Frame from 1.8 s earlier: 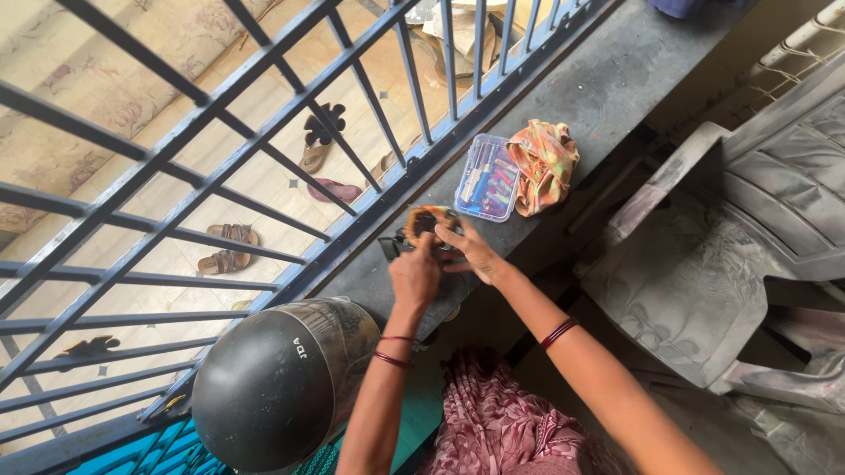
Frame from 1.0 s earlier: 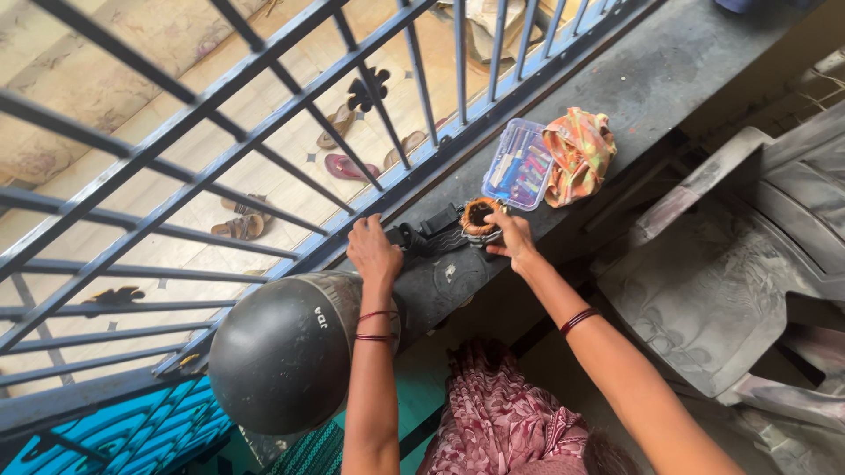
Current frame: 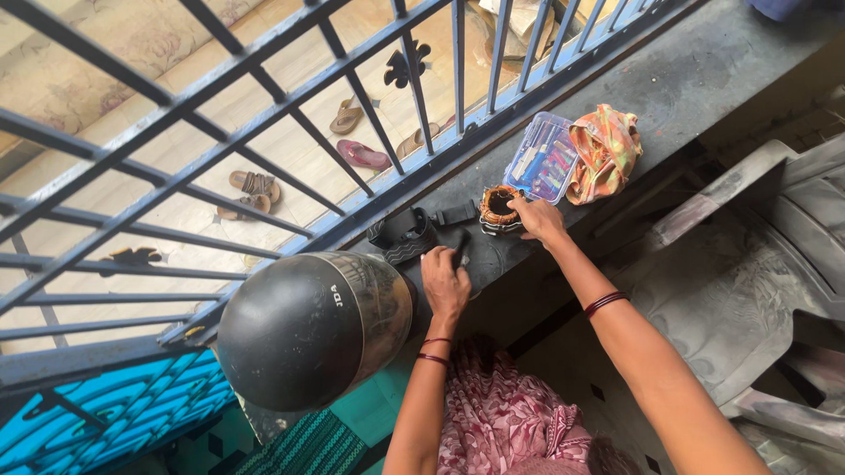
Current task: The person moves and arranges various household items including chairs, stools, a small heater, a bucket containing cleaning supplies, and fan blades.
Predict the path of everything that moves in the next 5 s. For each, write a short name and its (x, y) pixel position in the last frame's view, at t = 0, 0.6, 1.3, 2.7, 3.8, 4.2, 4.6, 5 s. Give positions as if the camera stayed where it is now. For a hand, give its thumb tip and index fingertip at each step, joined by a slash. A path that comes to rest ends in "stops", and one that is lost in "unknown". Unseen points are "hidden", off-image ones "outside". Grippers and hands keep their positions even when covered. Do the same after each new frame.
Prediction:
copper-wound motor stator: (502, 210) (492, 189) (492, 189) hidden hidden hidden hidden hidden
black strap with buckle: (420, 235) (394, 231) (394, 231) hidden hidden hidden hidden hidden
left hand: (463, 268)/(455, 255) (466, 287)/(453, 271) outside/(345, 435) outside outside outside outside outside
right hand: (511, 202)/(516, 218) (538, 210)/(531, 212) (436, 366)/(403, 382) outside outside outside outside outside

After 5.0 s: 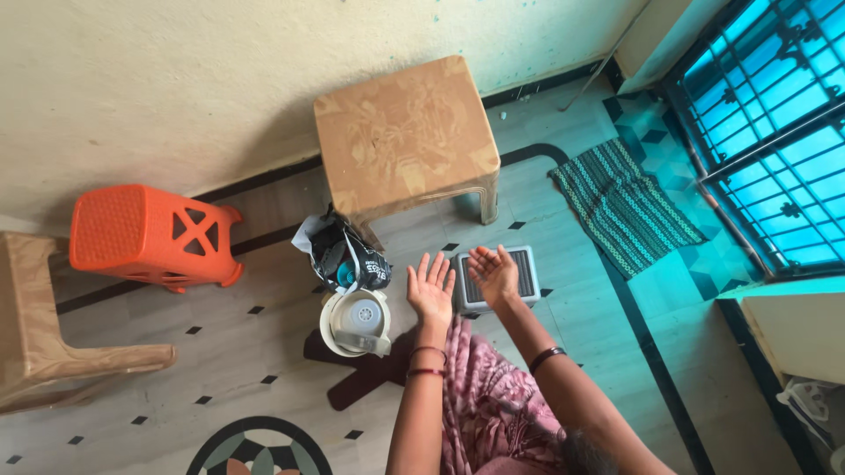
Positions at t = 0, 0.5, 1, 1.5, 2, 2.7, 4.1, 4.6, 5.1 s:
tan plastic table: (405, 139) (405, 139) (405, 139) (431, 129) (438, 119) (447, 117) (655, 360) outside outside
left hand: (406, 269)/(427, 253) (420, 177)/(432, 179) (421, 180)/(423, 188) (415, 196)/(405, 216) (356, 163)/(355, 178) (371, 149)/(376, 155) (542, 223)/(552, 231) (660, 388)/(655, 419) outside
right hand: (500, 246)/(480, 248) (480, 171)/(471, 174) (500, 174)/(483, 186) (498, 165)/(479, 175) (509, 158)/(492, 153) (525, 128)/(519, 126) outside/(677, 463) outside outside

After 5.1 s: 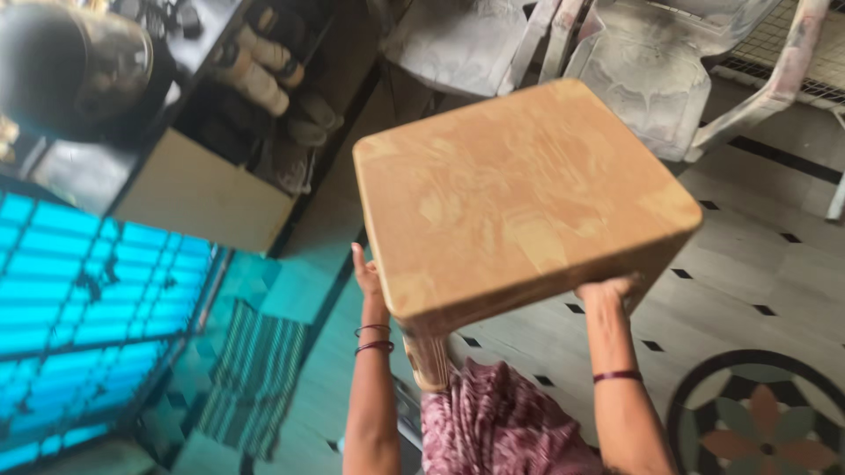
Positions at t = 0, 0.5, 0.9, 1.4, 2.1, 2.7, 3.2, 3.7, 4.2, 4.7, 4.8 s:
tan plastic table: (526, 205) (517, 218) (492, 213) (498, 228) (471, 208) (446, 184) stops
left hand: (353, 248)/(400, 246) (378, 199)/(395, 215) (366, 180)/(376, 194) (392, 178)/(377, 173) (384, 193)/(356, 168) (382, 258)/(388, 261) (328, 268)/(354, 242) (318, 412)/(338, 357) outside outside outside
right hand: (644, 255)/(613, 228) (588, 272)/(559, 253) (549, 293)/(512, 289) (521, 305)/(487, 296) (484, 280)/(460, 275) (463, 246)/(439, 254) (431, 210)/(403, 214) (415, 289)/(381, 304) (316, 466)/outside outside outside

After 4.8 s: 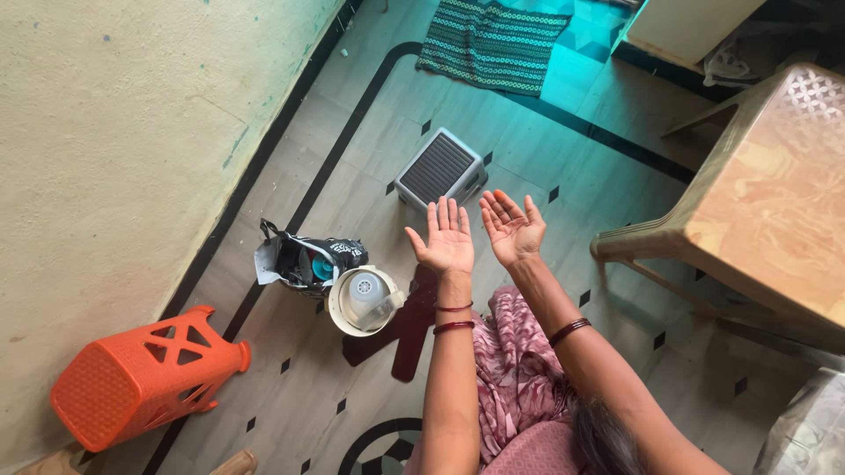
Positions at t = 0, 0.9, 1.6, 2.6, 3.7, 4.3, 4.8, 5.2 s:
small grey step stool: (441, 172) (441, 172) (439, 175) (528, 174) (786, 295) outside outside outside
left hand: (405, 229)/(432, 201) (414, 178)/(432, 168) (421, 163)/(439, 153) (437, 158)/(458, 151) (628, 232)/(659, 237) (762, 344)/(754, 331) outside/(824, 358) outside/(835, 379)
right hand: (530, 195)/(497, 192) (493, 147)/(481, 153) (466, 150)/(476, 150) (477, 189)/(498, 186) (660, 306)/(677, 309) (745, 358)/(751, 355) (751, 369)/(764, 360) outside

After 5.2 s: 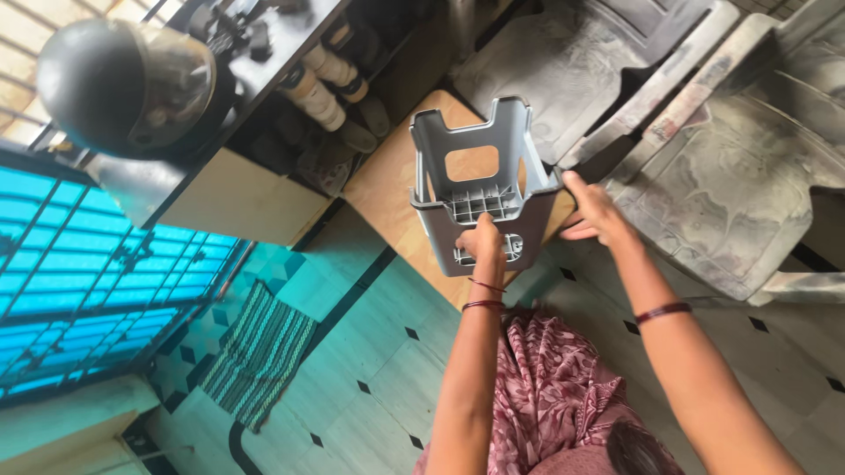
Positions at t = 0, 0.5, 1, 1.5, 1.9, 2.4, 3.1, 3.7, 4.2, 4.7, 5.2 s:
small grey step stool: (481, 191) (567, 70) (600, 41) (612, 17) stops
left hand: (489, 216)/(468, 240) (534, 154)/(509, 162) (557, 157)/(544, 159) (537, 166)/(536, 163) (499, 201)/(511, 181) (408, 334)/(406, 286) outside outside outside outside outside
right hand: (570, 181)/(566, 200) (594, 147)/(587, 152) (595, 121)/(595, 122) (620, 121)/(605, 129) (614, 155)/(587, 157) (488, 212)/(461, 227) (349, 415)/(334, 449) outside outside outside outside

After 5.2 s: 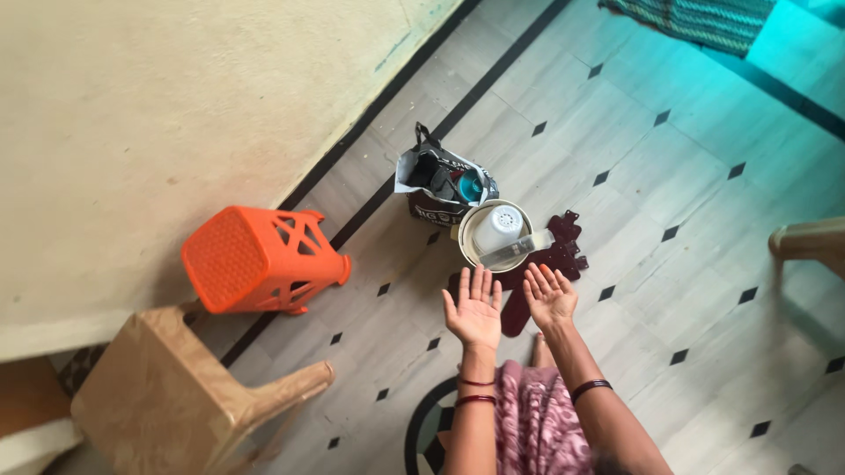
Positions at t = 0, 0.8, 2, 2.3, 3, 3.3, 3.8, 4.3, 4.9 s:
cream bucket holding a jug and remote: (496, 236) (496, 236) (550, 304) (624, 332) (753, 362) outside outside outside outside
left hand: (442, 291)/(467, 266) (445, 261)/(467, 253) (522, 298)/(515, 299) (584, 341)/(570, 325) (712, 428)/(711, 380) outside/(827, 441) outside outside outside
right hand: (559, 272)/(543, 265) (492, 268)/(507, 277) (561, 342)/(557, 343) (618, 390)/(616, 388) outside/(742, 474) outside outside outside outside

